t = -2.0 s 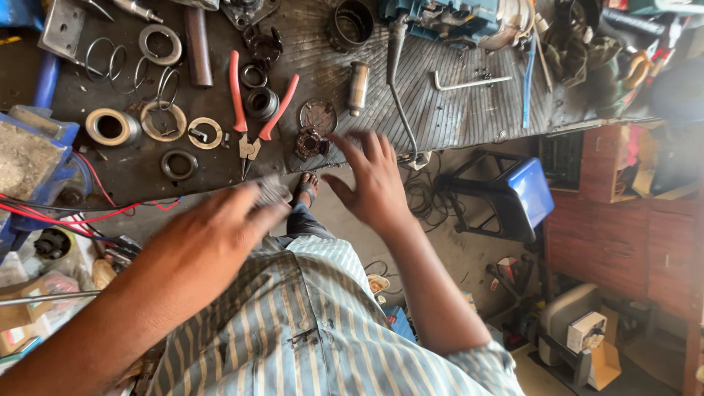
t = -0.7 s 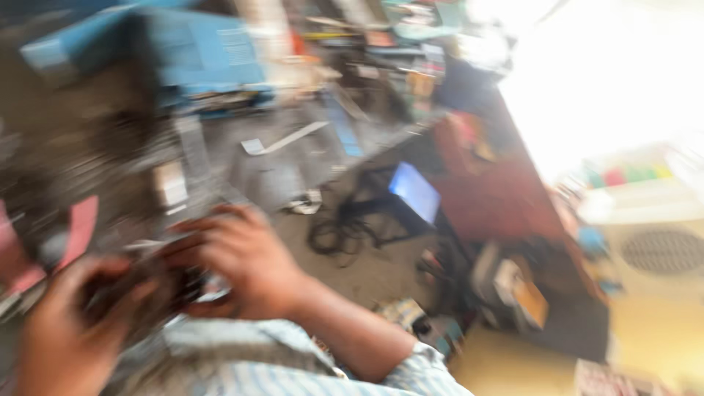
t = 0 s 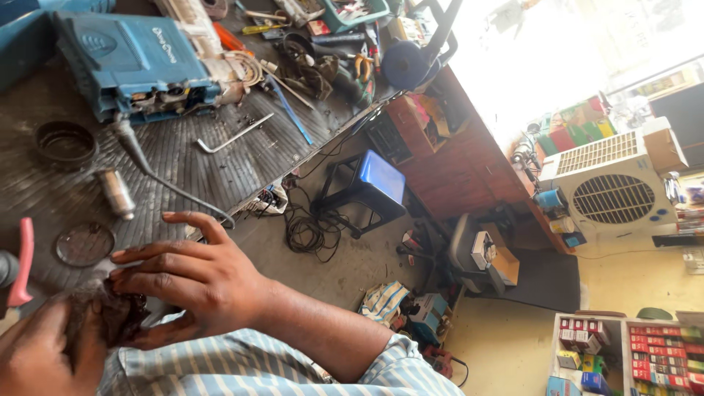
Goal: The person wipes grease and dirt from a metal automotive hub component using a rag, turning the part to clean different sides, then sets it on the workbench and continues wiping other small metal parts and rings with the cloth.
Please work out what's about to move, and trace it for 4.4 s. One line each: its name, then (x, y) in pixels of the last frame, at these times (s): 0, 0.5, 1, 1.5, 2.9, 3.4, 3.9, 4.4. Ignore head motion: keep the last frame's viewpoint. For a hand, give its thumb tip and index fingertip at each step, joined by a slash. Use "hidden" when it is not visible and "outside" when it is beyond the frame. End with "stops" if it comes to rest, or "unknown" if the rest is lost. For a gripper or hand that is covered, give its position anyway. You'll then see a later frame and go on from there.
dark metal hub part with brass bore: (127, 308) (111, 333) (163, 296) (193, 243) (198, 255) (181, 245) hidden hidden
greasy grey-brown rag: (93, 314) outside (131, 306) (172, 261) (168, 251) (207, 223) (204, 229) (196, 236)
left hand: (102, 297)/(94, 278) outside (96, 322)/(138, 261) (175, 252)/(168, 225) (166, 258)/(157, 220) (164, 255)/(158, 223) (198, 251)/(190, 225) (178, 265)/(165, 209)
right hand: (132, 340)/(122, 284) (125, 371)/(112, 297) (181, 330)/(143, 275) (203, 273)/(162, 222) (221, 259)/(198, 250) (253, 196)/(225, 208) (214, 243)/(210, 226) (205, 220)/(190, 233)

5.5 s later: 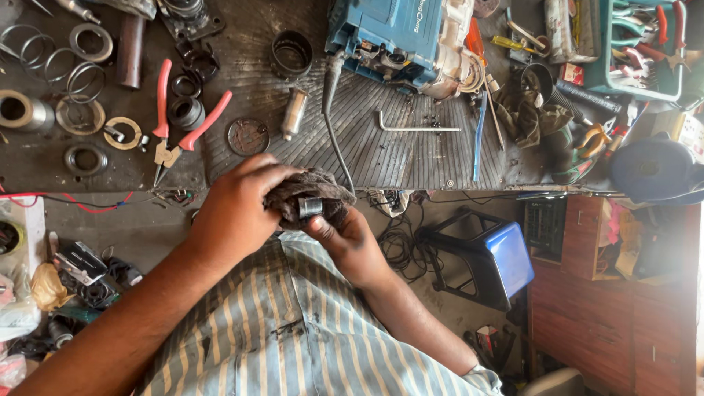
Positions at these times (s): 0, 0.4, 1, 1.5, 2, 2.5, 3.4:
dark metal hub part with brass bore: (310, 207) (287, 210) (281, 206) (306, 161) (258, 191) (275, 190) (306, 188)
greasy grey-brown rag: (308, 189) (284, 197) (264, 194) (204, 149) (235, 169) (256, 180) (238, 169)
left hand: (286, 200)/(300, 168) (271, 211)/(296, 177) (253, 196)/(271, 166) (209, 153)/(208, 110) (248, 160)/(255, 152) (268, 187)/(283, 154) (209, 180)/(204, 158)
right hand: (310, 218)/(298, 199) (297, 241)/(301, 209) (287, 222)/(291, 197) (309, 183)/(312, 175) (264, 192)/(245, 179) (278, 197)/(288, 172) (286, 217)/(314, 170)

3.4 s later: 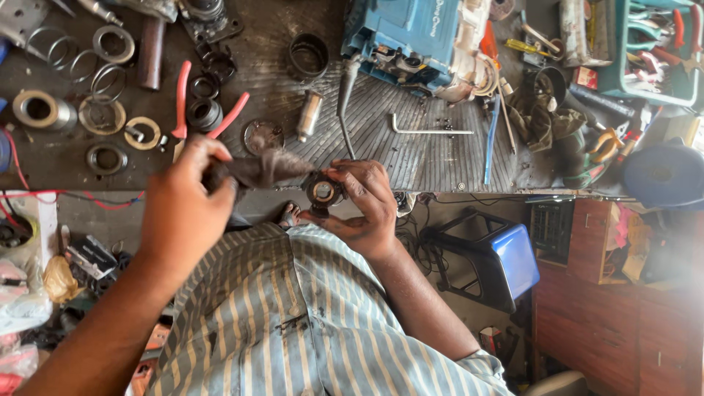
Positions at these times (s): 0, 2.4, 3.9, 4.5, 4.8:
dark metal hub part with brass bore: (323, 191) (267, 103) stops
olive green cloth: (543, 119) (543, 119) (304, 208) (202, 243) (197, 262)
right hand: (303, 219)/(333, 174) (438, 149)/(479, 133) (296, 212)/(314, 205) (223, 239)/(233, 206) (152, 329)/(151, 307)

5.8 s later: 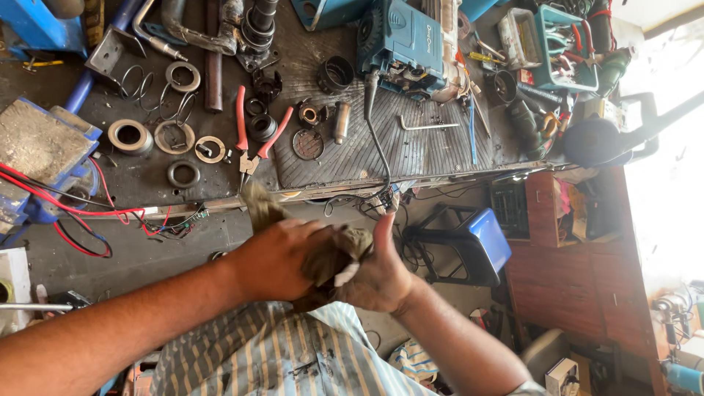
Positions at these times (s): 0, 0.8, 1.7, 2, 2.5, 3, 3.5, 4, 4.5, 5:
olive green cloth: (324, 255) (323, 293) (238, 161) (289, 163) (304, 132) (280, 148) (374, 137) (374, 167) (362, 157) (357, 163)
thin black ring: (307, 144) (307, 144) (307, 144) (307, 144) (307, 144) (315, 155) (344, 164) (374, 173) (365, 177) (365, 185)
left hand: (329, 283)/(336, 260) (361, 278)/(393, 286) (212, 132)/(242, 122) (280, 191)/(270, 177) (279, 148)/(276, 145) (236, 187)/(242, 172) (379, 177)/(361, 143) (380, 168)/(369, 156) (357, 169)/(361, 156) (352, 179)/(358, 162)
right hand: (390, 226)/(307, 248) (377, 317)/(358, 262) (311, 194)/(314, 189) (314, 164)/(314, 161) (323, 166)/(326, 158) (336, 168)/(331, 160) (384, 162)/(383, 159) (393, 169)/(390, 162) (393, 179)/(392, 175) (408, 183)/(397, 182)

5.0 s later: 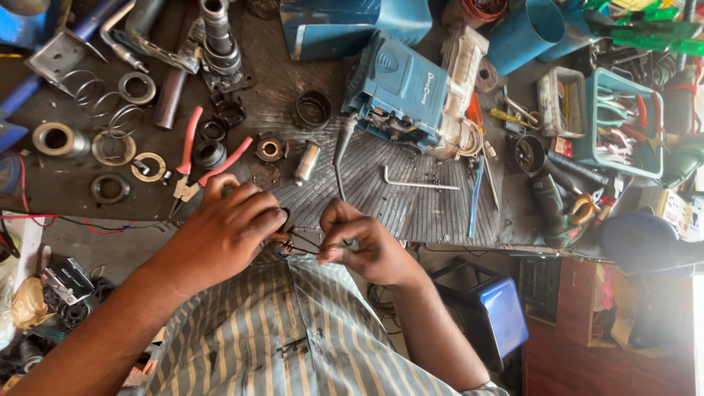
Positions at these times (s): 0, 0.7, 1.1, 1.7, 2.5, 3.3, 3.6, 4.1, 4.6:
dark metal hub part with brass bore: (269, 148) (269, 148) (269, 148) (269, 148) (269, 148) (269, 148) (283, 133) stops
olive green cloth: (280, 220) (273, 216) (247, 204) (161, 174) (160, 183) (228, 163) (242, 152) (241, 172) (281, 210)
thin black ring: (301, 243) (276, 236) (262, 231) (274, 157) (289, 70) stops
left hand: (275, 236)/(284, 219) (261, 230)/(269, 214) (237, 222)/(243, 204) (141, 195)/(150, 183) (116, 182)/(184, 167) (259, 211)/(255, 179) (284, 193)/(290, 158) (255, 203)/(275, 193) (266, 190)/(286, 187)
right hand: (322, 262)/(318, 256) (278, 241)/(284, 238) (256, 239)/(265, 227) (254, 75)/(267, 70) (286, 199)/(295, 183) (296, 203)/(299, 181) (308, 214)/(310, 200) (326, 221)/(328, 208) (310, 232)/(312, 177)

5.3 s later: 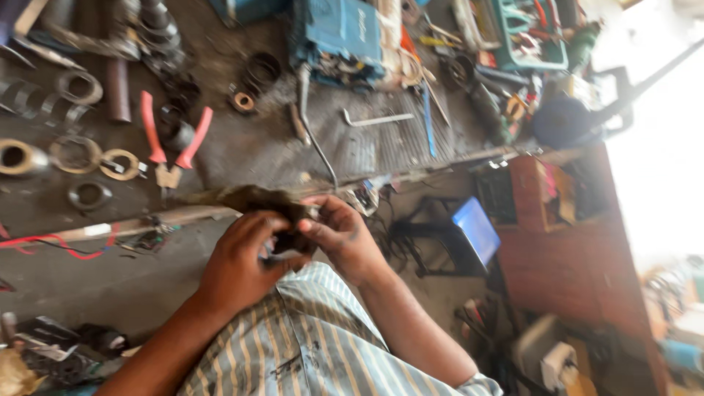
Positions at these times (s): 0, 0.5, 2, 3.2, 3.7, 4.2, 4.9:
olive green cloth: (264, 206) (325, 246) (375, 142) (380, 142) (401, 114) (383, 117) (361, 123)
left hand: (302, 250)/(287, 225) (317, 184)/(325, 200) (399, 129)/(389, 116) (411, 127)/(404, 104) (421, 118)/(397, 69) (375, 84)/(385, 89) (350, 94)/(358, 92)
right hand: (309, 225)/(310, 206) (372, 229)/(370, 203) (407, 122)/(405, 116) (398, 130)/(400, 121) (430, 111)/(431, 102) (415, 131)/(415, 121) (411, 116)/(410, 108)

